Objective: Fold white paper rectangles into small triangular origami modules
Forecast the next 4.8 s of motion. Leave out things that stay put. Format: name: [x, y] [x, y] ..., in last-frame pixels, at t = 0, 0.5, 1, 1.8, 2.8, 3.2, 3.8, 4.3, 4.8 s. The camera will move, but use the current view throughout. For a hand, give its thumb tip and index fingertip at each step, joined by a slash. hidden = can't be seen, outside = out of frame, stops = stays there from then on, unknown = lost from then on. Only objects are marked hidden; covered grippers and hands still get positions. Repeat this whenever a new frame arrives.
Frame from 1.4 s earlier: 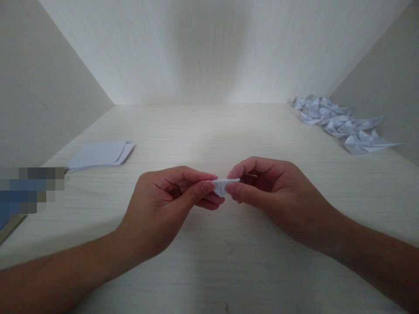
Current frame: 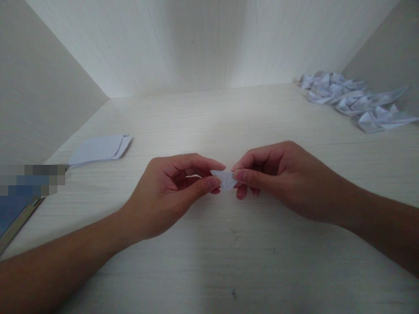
small folded white origami piece: [225, 180] [229, 182] [222, 159] [220, 164] [221, 172] [219, 176] [218, 183] [219, 189] [220, 181]
left hand: [224, 180]/[227, 169] [226, 182]/[222, 169] [222, 158]/[215, 157] [218, 163]/[212, 153] [216, 173]/[217, 161] [217, 177]/[214, 163] [222, 185]/[217, 172] [222, 187]/[218, 179] [234, 185]/[224, 175]
right hand: [225, 177]/[229, 187] [239, 183]/[230, 183] [231, 159]/[227, 165] [226, 165]/[232, 177] [225, 170]/[230, 185] [221, 180]/[228, 186] [214, 191]/[229, 192] [214, 198]/[223, 197] [215, 182]/[218, 186]

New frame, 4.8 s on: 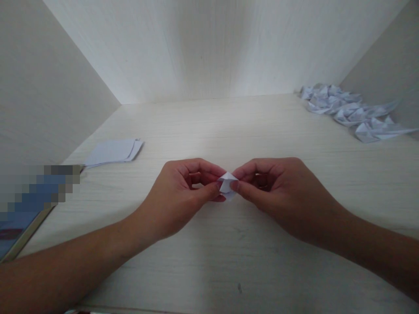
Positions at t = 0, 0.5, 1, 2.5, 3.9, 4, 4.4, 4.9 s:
small folded white origami piece: [227, 183] [226, 172] [225, 170] [220, 162] [209, 183] [207, 182] [213, 178] [212, 173]
left hand: [241, 187]/[231, 179] [236, 171]/[225, 166] [226, 169]/[221, 165] [218, 162]/[220, 148] [201, 188]/[200, 185] [199, 190]/[199, 185] [209, 185]/[205, 182] [207, 177]/[202, 177]
right hand: [223, 185]/[225, 188] [224, 172]/[225, 171] [222, 167]/[226, 170] [215, 165]/[208, 159] [217, 187]/[221, 188] [215, 189]/[221, 190] [216, 183]/[223, 184] [217, 179]/[215, 175]

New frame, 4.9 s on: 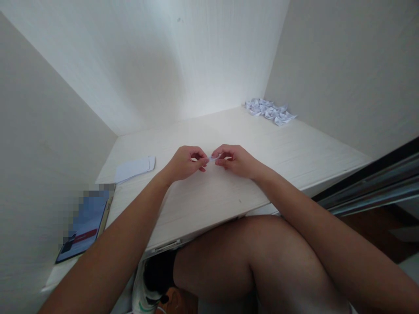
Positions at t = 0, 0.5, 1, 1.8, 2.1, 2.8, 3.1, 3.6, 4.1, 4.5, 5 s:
small folded white origami piece: [211, 159] [210, 159] [208, 160] [210, 162] [211, 159] [210, 156] [210, 153] [211, 154] [213, 149] [207, 156] [205, 165]
left hand: [210, 160]/[206, 163] [206, 160]/[205, 163] [206, 161]/[204, 163] [207, 162]/[204, 165] [208, 160]/[207, 163] [209, 157]/[209, 160] [209, 154]/[211, 155] [211, 155]/[213, 157] [213, 152]/[213, 152] [205, 158]/[204, 160] [205, 166]/[200, 170]
right hand: [215, 161]/[213, 160] [215, 160]/[211, 162] [213, 161]/[209, 161] [216, 159]/[213, 162] [215, 159]/[215, 162] [214, 157]/[211, 160] [213, 157]/[207, 155] [214, 156]/[210, 156] [217, 149]/[215, 152] [212, 157]/[210, 161] [206, 169]/[210, 168]

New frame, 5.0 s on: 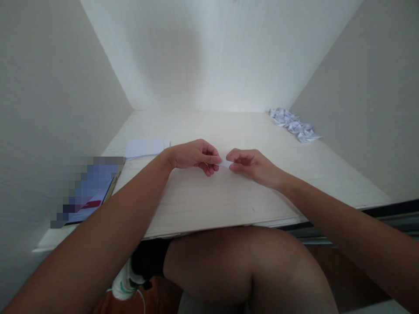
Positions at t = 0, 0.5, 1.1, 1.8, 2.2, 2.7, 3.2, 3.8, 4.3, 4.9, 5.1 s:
small folded white origami piece: [225, 163] [226, 159] [229, 155] [230, 154] [229, 153] [256, 146] [321, 144] [322, 143] [323, 141] [327, 141] [327, 141]
left hand: [226, 165]/[218, 167] [227, 155]/[218, 160] [230, 155]/[224, 158] [228, 155]/[225, 158] [228, 154]/[228, 152] [223, 153]/[225, 139] [222, 154]/[222, 148] [222, 155]/[222, 151] [221, 155]/[224, 150] [223, 154]/[224, 148] [221, 154]/[221, 146]
right hand: [227, 168]/[229, 167] [229, 160]/[227, 159] [233, 152]/[236, 156] [233, 154]/[233, 157] [233, 158]/[230, 158] [259, 147]/[258, 150] [317, 146]/[322, 141] [321, 147]/[327, 142] [322, 143]/[328, 139] [227, 125]/[226, 117] [151, 154]/[143, 133]

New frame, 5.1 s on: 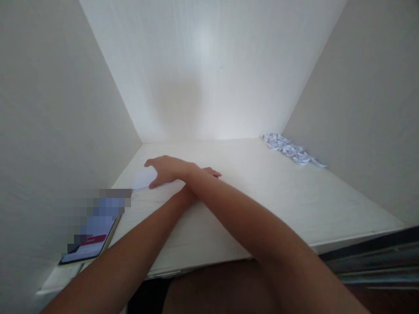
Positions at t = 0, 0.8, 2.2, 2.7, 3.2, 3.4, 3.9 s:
white paper rectangle: [145, 178] [145, 178] [145, 179] [145, 178] [164, 131] [201, 129] [215, 162]
left hand: [219, 179]/[219, 172] [215, 181]/[219, 176] [215, 181]/[218, 177] [215, 181]/[218, 176] [216, 173]/[215, 171] [217, 165]/[213, 161] [212, 165]/[208, 162]
right hand: [154, 184]/[148, 165] [148, 185]/[146, 173] [148, 182]/[150, 176] [151, 174]/[149, 172] [172, 132]/[171, 138] [210, 134]/[210, 137] [219, 164]/[222, 165]

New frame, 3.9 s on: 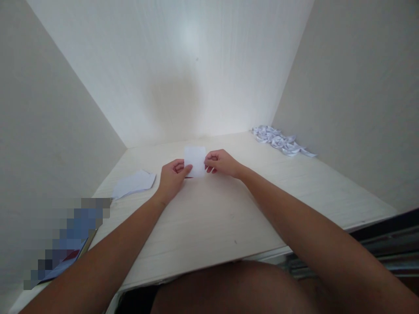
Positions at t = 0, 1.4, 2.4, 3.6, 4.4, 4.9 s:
left hand: [194, 165]/[191, 163] [191, 161]/[188, 161] [190, 161]/[186, 155] stops
right hand: [203, 163]/[205, 164] [198, 160]/[202, 161] [198, 157]/[202, 157] [196, 157]/[198, 155] [198, 161]/[198, 159] [199, 160]/[198, 158]

